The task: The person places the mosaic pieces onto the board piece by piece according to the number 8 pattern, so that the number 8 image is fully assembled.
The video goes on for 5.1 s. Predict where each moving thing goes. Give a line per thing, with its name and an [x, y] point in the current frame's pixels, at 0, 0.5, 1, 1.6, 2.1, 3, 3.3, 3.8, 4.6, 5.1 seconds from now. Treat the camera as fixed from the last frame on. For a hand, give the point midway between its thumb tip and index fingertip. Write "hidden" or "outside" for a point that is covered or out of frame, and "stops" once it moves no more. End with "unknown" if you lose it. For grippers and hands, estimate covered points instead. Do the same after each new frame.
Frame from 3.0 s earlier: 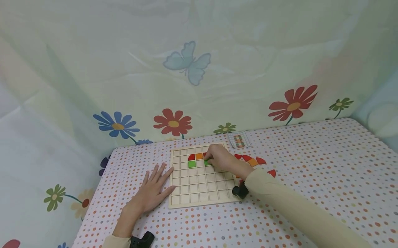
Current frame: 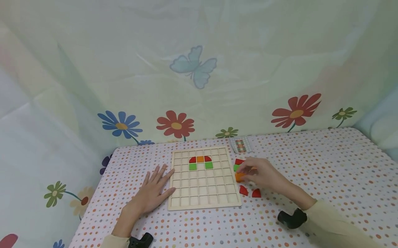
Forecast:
orange square tile: [239, 176] [207, 168] [201, 173] stops
red quarter-circle tile: [256, 194] hidden hidden hidden hidden [257, 193] [259, 193] [259, 190] [213, 168] [209, 172]
right hand: [247, 177] [215, 168] [208, 171] [209, 172] [219, 173] [263, 197] [264, 197] [263, 194] [218, 170] [216, 171]

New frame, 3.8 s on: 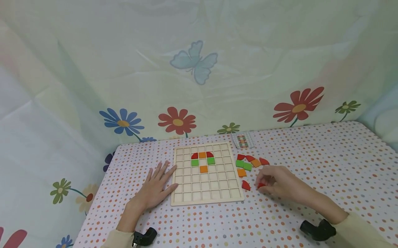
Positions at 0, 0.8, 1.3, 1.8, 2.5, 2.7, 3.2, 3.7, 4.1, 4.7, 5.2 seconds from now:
red quarter-circle tile: [261, 185] [215, 164] [211, 168] stops
red quarter-circle tile: [246, 185] [246, 185] [246, 185] [246, 185] [246, 185] [246, 185] [246, 185] [250, 184] [253, 185] [235, 173] [208, 168]
right hand: [265, 189] [220, 166] [218, 167] [219, 168] [240, 182] [248, 187] [252, 189] [255, 189] [256, 190] [240, 178] [213, 173]

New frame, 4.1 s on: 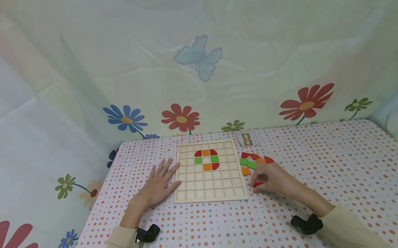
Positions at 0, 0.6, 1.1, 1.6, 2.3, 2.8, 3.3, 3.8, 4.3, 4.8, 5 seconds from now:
red quarter-circle tile: [257, 184] [240, 172] [212, 166] [201, 163] [199, 167] stops
right hand: [260, 190] [244, 177] [217, 171] [207, 166] [205, 165] [205, 166] [203, 168] [204, 168] [204, 168] [236, 171] [255, 168]

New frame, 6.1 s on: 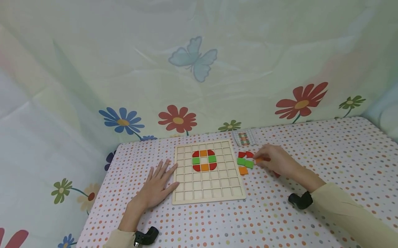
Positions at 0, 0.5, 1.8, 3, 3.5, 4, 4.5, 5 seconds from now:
orange square tile: [259, 160] [260, 158] [206, 175] stops
red quarter-circle tile: [277, 174] [277, 174] [277, 174] hidden [278, 174] [274, 174] [274, 174] [266, 179]
right hand: [264, 163] [265, 161] [211, 174] [250, 177] [282, 180] [284, 176] [284, 177] [271, 181]

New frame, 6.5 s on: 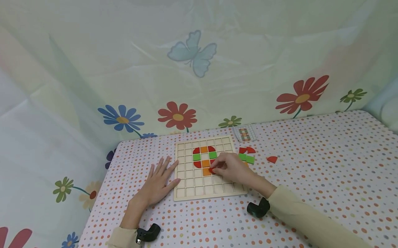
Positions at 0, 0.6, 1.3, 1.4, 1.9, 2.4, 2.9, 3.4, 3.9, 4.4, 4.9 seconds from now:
red quarter-circle tile: [272, 159] [272, 159] [272, 159] [272, 159] [272, 159] [273, 159] [256, 159] [204, 168] [198, 172] stops
right hand: [221, 170] [222, 171] [227, 170] [232, 168] [276, 162] [280, 163] [262, 162] [213, 169] [205, 171] stops

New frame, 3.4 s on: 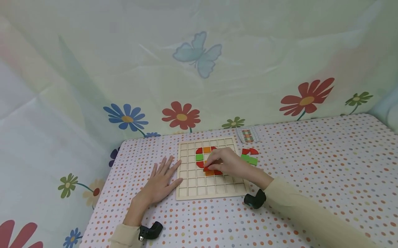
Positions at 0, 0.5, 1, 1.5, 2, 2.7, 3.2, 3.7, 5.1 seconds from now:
red quarter-circle tile: [207, 168] [201, 172] stops
green square tile: [253, 161] [253, 161] [253, 161] [253, 161] [253, 161] [252, 161] [254, 160] [254, 162] [218, 179]
right hand: [216, 169] [208, 171] [208, 174] [209, 174] [233, 170] [260, 162] [260, 162] [260, 164] [225, 179]

